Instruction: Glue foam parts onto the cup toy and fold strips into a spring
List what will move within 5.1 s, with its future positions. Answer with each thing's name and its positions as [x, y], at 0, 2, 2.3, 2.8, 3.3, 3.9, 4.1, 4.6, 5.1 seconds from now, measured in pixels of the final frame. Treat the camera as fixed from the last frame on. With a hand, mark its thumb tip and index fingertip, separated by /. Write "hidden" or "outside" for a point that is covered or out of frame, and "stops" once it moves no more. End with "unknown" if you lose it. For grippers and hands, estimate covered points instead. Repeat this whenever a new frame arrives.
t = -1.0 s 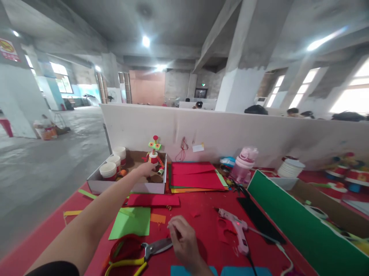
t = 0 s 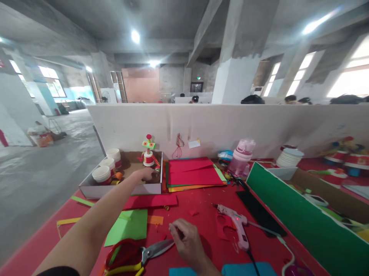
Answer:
right hand: [171, 226]/[172, 237] [171, 225]/[172, 236] [171, 225]/[173, 236] [172, 225]/[173, 235] [178, 220]/[175, 227] [180, 219]/[177, 226] [181, 212]/[178, 218] [173, 205]/[170, 193] [165, 180]/[164, 175]

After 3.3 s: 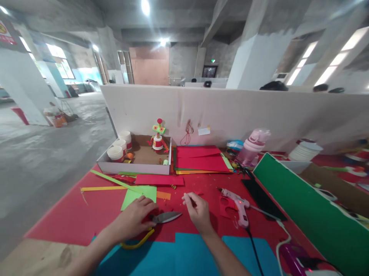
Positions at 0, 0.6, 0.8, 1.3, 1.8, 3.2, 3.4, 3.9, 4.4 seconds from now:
red and yellow folded spring: [174, 187] [174, 187] [174, 187] [174, 187] [174, 187] [174, 187] [174, 187] [172, 186] [184, 163]
left hand: [154, 221]/[159, 211] [162, 218]/[166, 215] [158, 195]/[160, 194] [155, 185]/[156, 186] [157, 186]/[158, 189] [157, 188]/[157, 192] stops
right hand: [186, 195]/[183, 201] [188, 195]/[185, 200] [189, 189]/[185, 195] [180, 185]/[178, 174] [173, 163]/[172, 159] [180, 185]/[174, 180] [181, 180]/[175, 178] [173, 182]/[177, 181] [182, 165]/[182, 165]

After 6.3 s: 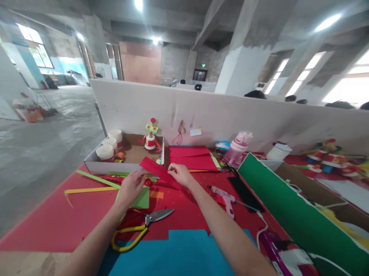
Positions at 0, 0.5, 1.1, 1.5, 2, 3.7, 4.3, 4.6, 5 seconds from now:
wide red strip: [160, 172] [157, 184] [158, 198] [150, 200] [149, 191] [148, 185] [149, 187] stops
left hand: [147, 176]/[148, 176] [158, 176]/[157, 179] [161, 185]/[162, 185] [154, 180]/[152, 182] [151, 178]/[150, 179] [149, 175]/[152, 177] [150, 176]/[151, 176] stops
right hand: [168, 172]/[168, 173] [168, 184]/[173, 184] [160, 173]/[162, 179] [187, 164]/[185, 172] [180, 168]/[176, 173] [168, 154]/[167, 152] [177, 167]/[179, 163] [176, 164]/[175, 164] [169, 168]/[168, 170]

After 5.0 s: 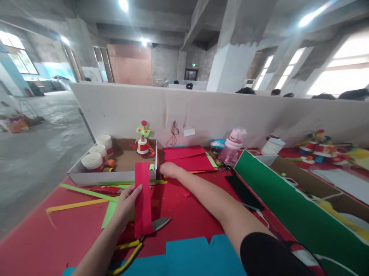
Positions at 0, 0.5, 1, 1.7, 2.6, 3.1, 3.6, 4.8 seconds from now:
orange strip: hidden hidden hidden [210, 169] [217, 169] [234, 158] hidden [225, 181]
right hand: [163, 172]/[163, 174] [163, 172]/[163, 174] [163, 172]/[163, 173] [168, 160]/[167, 161] [227, 165]/[224, 164] [239, 157]/[239, 155] unknown

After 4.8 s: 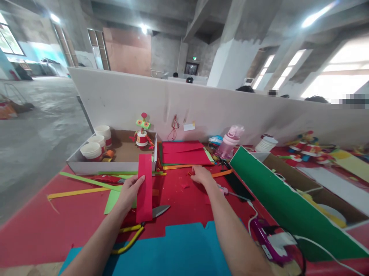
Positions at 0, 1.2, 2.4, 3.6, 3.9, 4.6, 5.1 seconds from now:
wide red strip: [145, 189] [145, 189] [154, 230] [154, 230] [154, 230] [154, 230] [151, 234]
red and yellow folded spring: [174, 169] [174, 169] [181, 176] [163, 163] hidden hidden hidden
left hand: [147, 176]/[148, 177] [147, 178]/[148, 177] [176, 181]/[176, 183] [161, 159]/[160, 161] [162, 171]/[161, 173] [154, 166]/[152, 169] [157, 219]/[156, 211]
right hand: [192, 175]/[192, 171] [192, 166]/[188, 175] [204, 174]/[196, 180] [192, 178]/[184, 184] [191, 178]/[183, 185] stops

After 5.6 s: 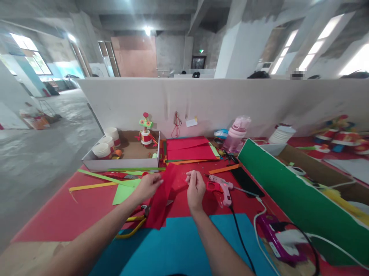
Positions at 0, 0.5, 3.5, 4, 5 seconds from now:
wide red strip: [163, 195] [171, 162] [187, 154] stops
scissors with red and yellow handles: [142, 214] [142, 214] [134, 202] stops
long yellow strip: [93, 186] [93, 186] hidden [157, 190] [191, 216]
long light green strip: [108, 179] [108, 179] hidden [143, 206] [140, 206]
left hand: [163, 181]/[159, 186] [177, 162]/[177, 161] unknown
right hand: [193, 172]/[187, 177] [183, 176]/[178, 181] [139, 205]/[137, 204] [181, 170]/[175, 169] [176, 174]/[174, 177]

